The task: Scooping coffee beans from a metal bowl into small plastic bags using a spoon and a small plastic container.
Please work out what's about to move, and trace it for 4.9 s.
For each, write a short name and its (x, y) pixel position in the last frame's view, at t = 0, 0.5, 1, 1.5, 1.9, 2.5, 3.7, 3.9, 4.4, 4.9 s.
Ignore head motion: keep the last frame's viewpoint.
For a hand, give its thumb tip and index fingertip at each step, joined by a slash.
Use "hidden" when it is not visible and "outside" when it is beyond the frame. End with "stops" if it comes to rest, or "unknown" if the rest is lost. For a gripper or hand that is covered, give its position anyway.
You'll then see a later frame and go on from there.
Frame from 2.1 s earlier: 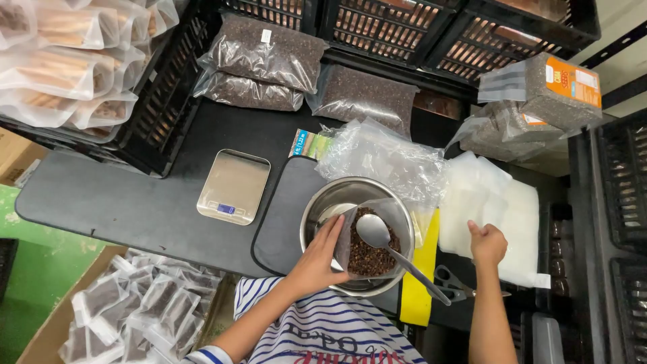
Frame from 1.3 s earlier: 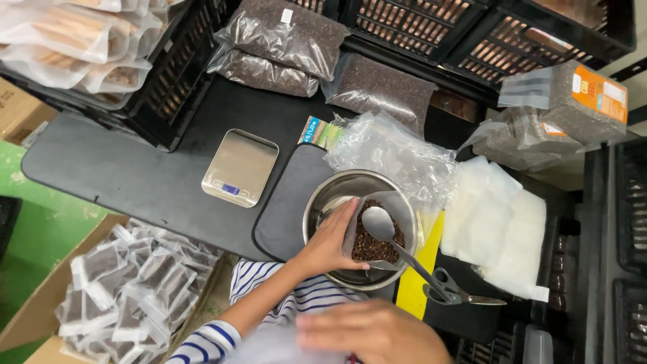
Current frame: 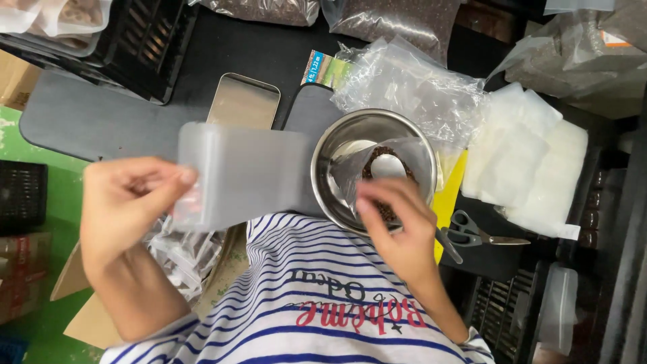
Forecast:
small frosted zip pouch: (243, 176) (292, 178) (292, 162) (302, 138) (275, 141) (317, 135) (308, 116) (310, 119) (307, 131) (308, 131)
left hand: (199, 182)/(201, 177) (330, 210)/(321, 211) (318, 182)/(305, 198) (314, 170)/(299, 186) (331, 185)/(327, 197) (271, 123)/(250, 105) (253, 100)/(244, 93) (255, 102)/(247, 95) (250, 119)/(249, 120) (245, 114)/(245, 114)
right hand: (354, 200)/(350, 184) (294, 234)/(306, 204) (330, 179)/(339, 203) (338, 174)/(330, 178) (332, 184)/(326, 157) (343, 181)/(359, 136) (332, 162)/(346, 118) (331, 161)/(346, 118) (335, 165)/(345, 130) (330, 168)/(345, 137)

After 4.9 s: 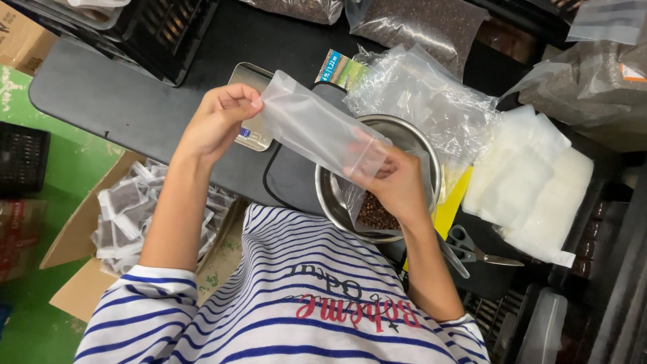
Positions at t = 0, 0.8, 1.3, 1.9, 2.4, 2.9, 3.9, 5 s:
small frosted zip pouch: (321, 129) (277, 199) (306, 210) (321, 204) (332, 202) (334, 204) (307, 170) (339, 166)
large metal spoon: (445, 248) (445, 248) (442, 200) (447, 203) (455, 185) (442, 200) (433, 198) (443, 183)
left hand: (260, 105)/(259, 104) (291, 148)/(323, 173) (316, 157)/(356, 190) (328, 150)/(373, 176) (337, 148)/(382, 171) (329, 149)/(377, 166) (308, 129)/(357, 147) (338, 206)/(336, 139)
right hand: (340, 169)/(358, 140) (431, 281)/(485, 254) (433, 197)/(436, 181) (462, 209)/(449, 211) (461, 215)/(458, 204) (443, 206)/(440, 194) (458, 203)/(442, 196) (485, 197)/(470, 188)

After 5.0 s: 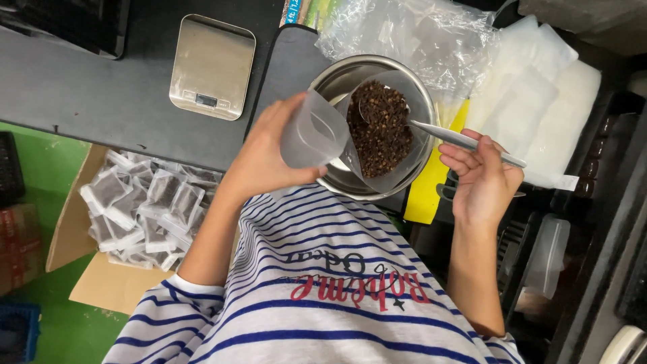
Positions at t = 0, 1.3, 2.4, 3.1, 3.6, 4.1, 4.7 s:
small frosted zip pouch: (314, 131) (356, 125) (347, 138) (317, 117) (350, 120) (335, 135) (346, 128)
large metal spoon: (437, 131) (477, 153) (427, 156) (445, 146) (457, 165) (402, 134) (428, 152)
left hand: (321, 177)/(305, 99) (373, 167)/(373, 78) (361, 151)/(335, 96) (329, 149)/(304, 83) (374, 158)/(354, 67) (349, 158)/(330, 94) (363, 159)/(336, 88)
right hand: (485, 140)/(468, 132) (532, 169)/(506, 159) (448, 156)/(428, 153) (492, 155)/(479, 156) (501, 200)/(486, 178) (404, 154)/(400, 143) (469, 158)/(453, 156)

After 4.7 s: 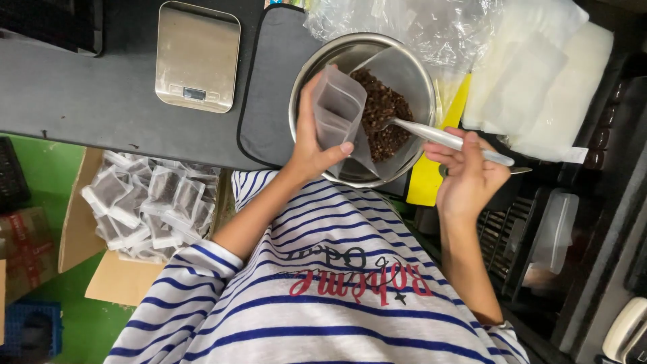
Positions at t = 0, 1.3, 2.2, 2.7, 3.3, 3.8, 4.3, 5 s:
small frosted zip pouch: (338, 113) (342, 127) (339, 119) (198, 69) (174, 44) (174, 44) (176, 42) (300, 146)
large metal spoon: (427, 132) (402, 121) (478, 146) (496, 152) (454, 150) (464, 152) (455, 155) (424, 141)
left hand: (357, 146)/(324, 70) (355, 159)/(333, 85) (366, 146)/(330, 76) (230, 88)/(165, 37) (199, 60)/(89, 29) (205, 62)/(99, 20) (216, 54)/(123, 14) (304, 127)/(306, 102)
right hand: (471, 136)/(454, 136) (413, 134)/(402, 130) (548, 191)/(534, 183) (540, 213)/(536, 190) (500, 191)/(489, 170) (514, 194)/(500, 174) (493, 189)/(485, 168) (444, 151)/(429, 149)

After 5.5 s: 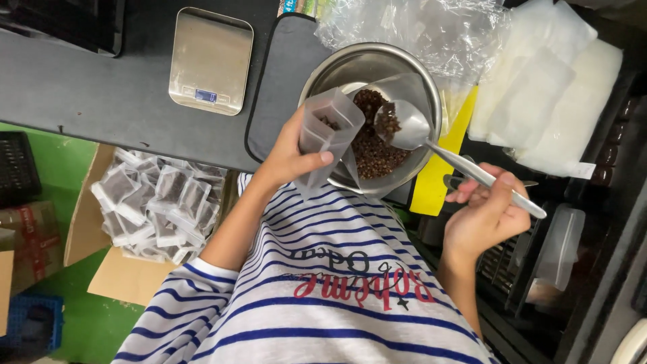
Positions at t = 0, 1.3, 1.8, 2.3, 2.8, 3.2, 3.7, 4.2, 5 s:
small frosted zip pouch: (326, 136) (184, 46) stops
large metal spoon: (452, 159) (444, 163) (403, 117) (431, 149) (482, 151) (477, 147) (463, 149) (466, 147) (225, 60)
open clear bag of coffee beans: (380, 136) (380, 136) (379, 113) (386, 117) (390, 117) (387, 117) (386, 119) (383, 124) (375, 122)
left hand: (334, 155)/(332, 104) (228, 54)/(122, 33) (377, 147)/(341, 67) (387, 167)/(340, 70) (385, 164)/(340, 73) (385, 162)/(340, 73) (388, 163)/(343, 73) (385, 162)/(343, 75) (383, 142)/(355, 71)
right hand: (506, 175)/(482, 168) (477, 201)/(469, 181) (408, 131)/(406, 122) (464, 152)/(444, 151) (546, 162)/(512, 159) (539, 159)/(509, 154) (519, 160)/(494, 152) (530, 156)/(501, 152) (275, 66)/(260, 50)

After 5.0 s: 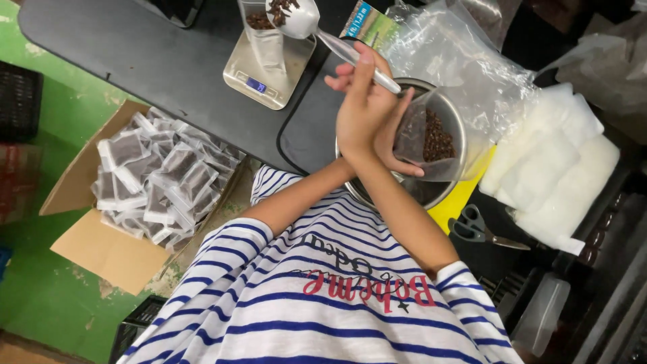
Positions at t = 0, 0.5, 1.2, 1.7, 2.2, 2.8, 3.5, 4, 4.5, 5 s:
small frosted zip pouch: (265, 35) (265, 35) (265, 35) (277, 25) (356, 165) (367, 155) (366, 175) (356, 185) (280, 180) (181, 242)
large metal spoon: (332, 43) (313, 29) (470, 177) (457, 180) stops
open clear bag of coffee beans: (433, 136) (435, 135) (418, 143) (415, 138) stops
left hand: (418, 163)/(412, 94) (421, 173)/(412, 91) (395, 181)/(390, 96) (309, 30)/outside (373, 186)/(391, 110) (364, 174)/(361, 94) (373, 177)/(370, 173) (366, 177)/(360, 184) (265, 213)/(266, 189) (158, 235)/(171, 238)
right hand: (370, 61)/(357, 46) (331, 46)/(322, 29) (521, 203)/(513, 189) (548, 271)/(611, 291) (413, 187)/(474, 126) (363, 172)/(398, 115) (373, 180)/(382, 179) (372, 177)/(375, 183) (320, 184)/(335, 159) (298, 210)/(288, 196)

